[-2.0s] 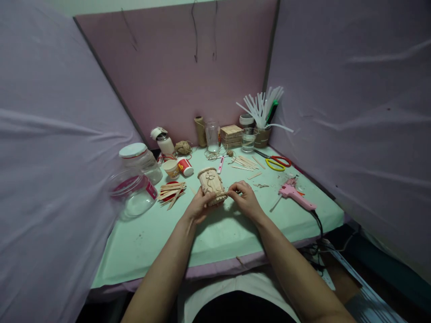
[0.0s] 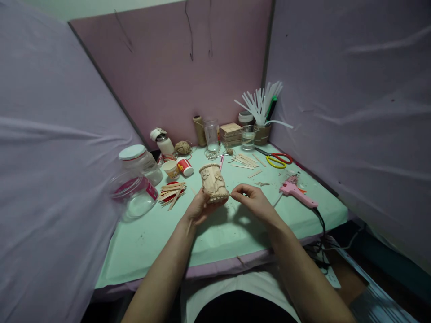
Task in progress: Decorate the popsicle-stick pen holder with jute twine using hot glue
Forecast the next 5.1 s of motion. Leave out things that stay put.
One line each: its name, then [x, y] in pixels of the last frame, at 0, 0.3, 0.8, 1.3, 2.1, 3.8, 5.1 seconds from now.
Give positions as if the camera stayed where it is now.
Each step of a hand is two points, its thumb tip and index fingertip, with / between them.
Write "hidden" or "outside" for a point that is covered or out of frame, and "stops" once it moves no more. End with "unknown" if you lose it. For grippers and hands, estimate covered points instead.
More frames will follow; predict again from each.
popsicle-stick pen holder: [214, 184] [213, 185] [199, 187] [168, 184] [197, 181] [218, 186] hidden
braided jute twine: [228, 196] [229, 195] [222, 212] [162, 208] [182, 206] [232, 180] hidden
pink hot glue gun: [294, 191] [294, 191] [294, 191] [290, 189] [231, 211] [237, 196] [237, 204]
left hand: [212, 191]/[216, 181] [204, 183]/[216, 182] [187, 198]/[206, 181] [172, 184]/[182, 172] [181, 181]/[205, 174] [217, 190]/[209, 174] unknown
right hand: [231, 193]/[233, 197] [234, 193]/[233, 193] [274, 186]/[274, 181] [288, 192]/[298, 189] [250, 214]/[239, 210] [261, 200]/[244, 197] [255, 216]/[238, 210]

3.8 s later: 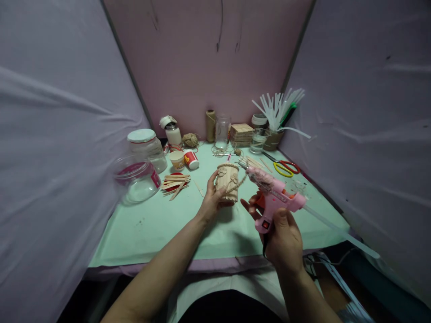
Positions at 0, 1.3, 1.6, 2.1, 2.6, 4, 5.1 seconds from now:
braided jute twine: [242, 179] hidden [195, 187] stops
pink hot glue gun: [275, 196] [272, 204] [256, 214] [251, 215] [251, 215] [254, 214] [258, 212]
right hand: [278, 204]/[258, 198] [270, 220]/[249, 210] [259, 227]/[248, 220] [254, 227]/[245, 220] [253, 226]/[243, 218] [256, 225]/[246, 227] [260, 224]/[252, 228]

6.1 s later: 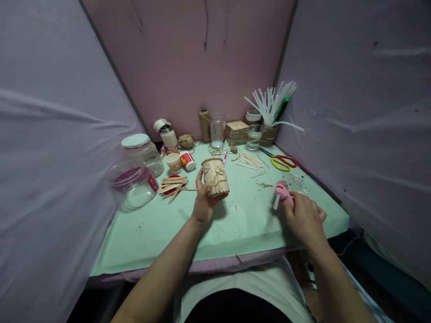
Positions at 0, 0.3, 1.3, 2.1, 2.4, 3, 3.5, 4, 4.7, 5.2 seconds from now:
popsicle-stick pen holder: [215, 177] [220, 178] [215, 178] [215, 178] [216, 179] [218, 180] [215, 179] [214, 179] [210, 170] [210, 171]
braided jute twine: [191, 189] [196, 188] [234, 183] [235, 184] [235, 186] [232, 190] [229, 186] [228, 185] [224, 175] [222, 173]
pink hot glue gun: [284, 193] [289, 195] [291, 199] stops
left hand: [207, 182]/[202, 168] [212, 189]/[206, 168] [213, 180]/[208, 172] [214, 180]/[211, 174] [214, 181]/[211, 175] [210, 177]/[212, 168] [218, 183]/[208, 172] [218, 183]/[209, 171] [210, 171]/[210, 163] [210, 177]/[215, 167]
right hand: [284, 200]/[285, 196] [278, 195]/[290, 186] [231, 183]/[230, 186] [231, 181]/[232, 186] [229, 182]/[232, 186] [230, 182]/[229, 183] [229, 183]/[227, 183] [226, 183]/[225, 182] [227, 170]/[222, 172] [221, 179]/[222, 174]

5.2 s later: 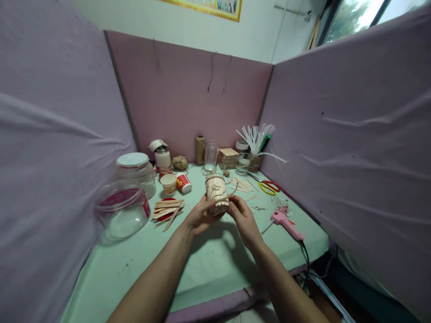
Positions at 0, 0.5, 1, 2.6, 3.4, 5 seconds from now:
popsicle-stick pen holder: [217, 194] [216, 193] [219, 196] [224, 200] [220, 199] [215, 195]
braided jute twine: [229, 196] [229, 196] [233, 198] [226, 216] [203, 212] [200, 213]
pink hot glue gun: [284, 221] [284, 221] [284, 221] [284, 221] [288, 209] [255, 225]
left hand: [218, 200]/[219, 191] [219, 204]/[217, 189] [223, 206]/[221, 192] [227, 207]/[215, 189] [218, 202]/[205, 186] [218, 203]/[200, 183]
right hand: [229, 202]/[228, 197] [235, 199]/[233, 197] [243, 200]/[241, 198] [230, 221]/[228, 216] [287, 214]/[286, 214] [258, 233]/[250, 240]

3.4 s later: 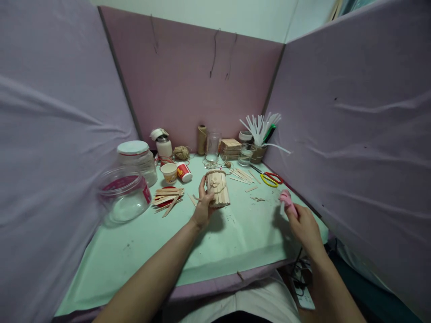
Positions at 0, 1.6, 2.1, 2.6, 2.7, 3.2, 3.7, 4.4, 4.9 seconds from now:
pink hot glue gun: [288, 201] [249, 214] [250, 214] [253, 214] [253, 213] [255, 212] [257, 211] [271, 205] [284, 215]
right hand: [286, 206]/[286, 206] [252, 222]/[245, 229] [254, 223]/[247, 229] [256, 222]/[250, 229] [256, 222]/[250, 230] [258, 220]/[252, 229] [259, 220]/[255, 230] [270, 208]/[267, 208] [261, 203]/[266, 194]

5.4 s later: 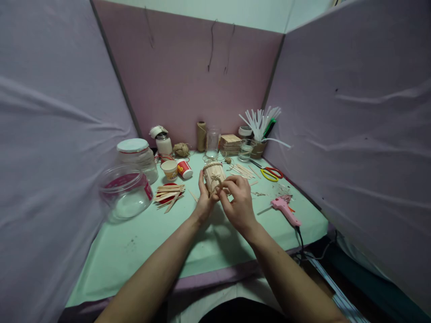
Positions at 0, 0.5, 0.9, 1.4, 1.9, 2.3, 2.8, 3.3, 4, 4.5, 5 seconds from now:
braided jute twine: [218, 186] [229, 187] [229, 187] [229, 189] [229, 189] [228, 190] [226, 197] [226, 191] [220, 193] stops
right hand: [221, 189]/[217, 188] [229, 184]/[228, 186] [231, 183]/[232, 188] [230, 184]/[231, 187] [228, 185]/[230, 188] [230, 187]/[231, 189] [228, 189]/[228, 188] [236, 185]/[235, 186] [225, 198]/[218, 192] stops

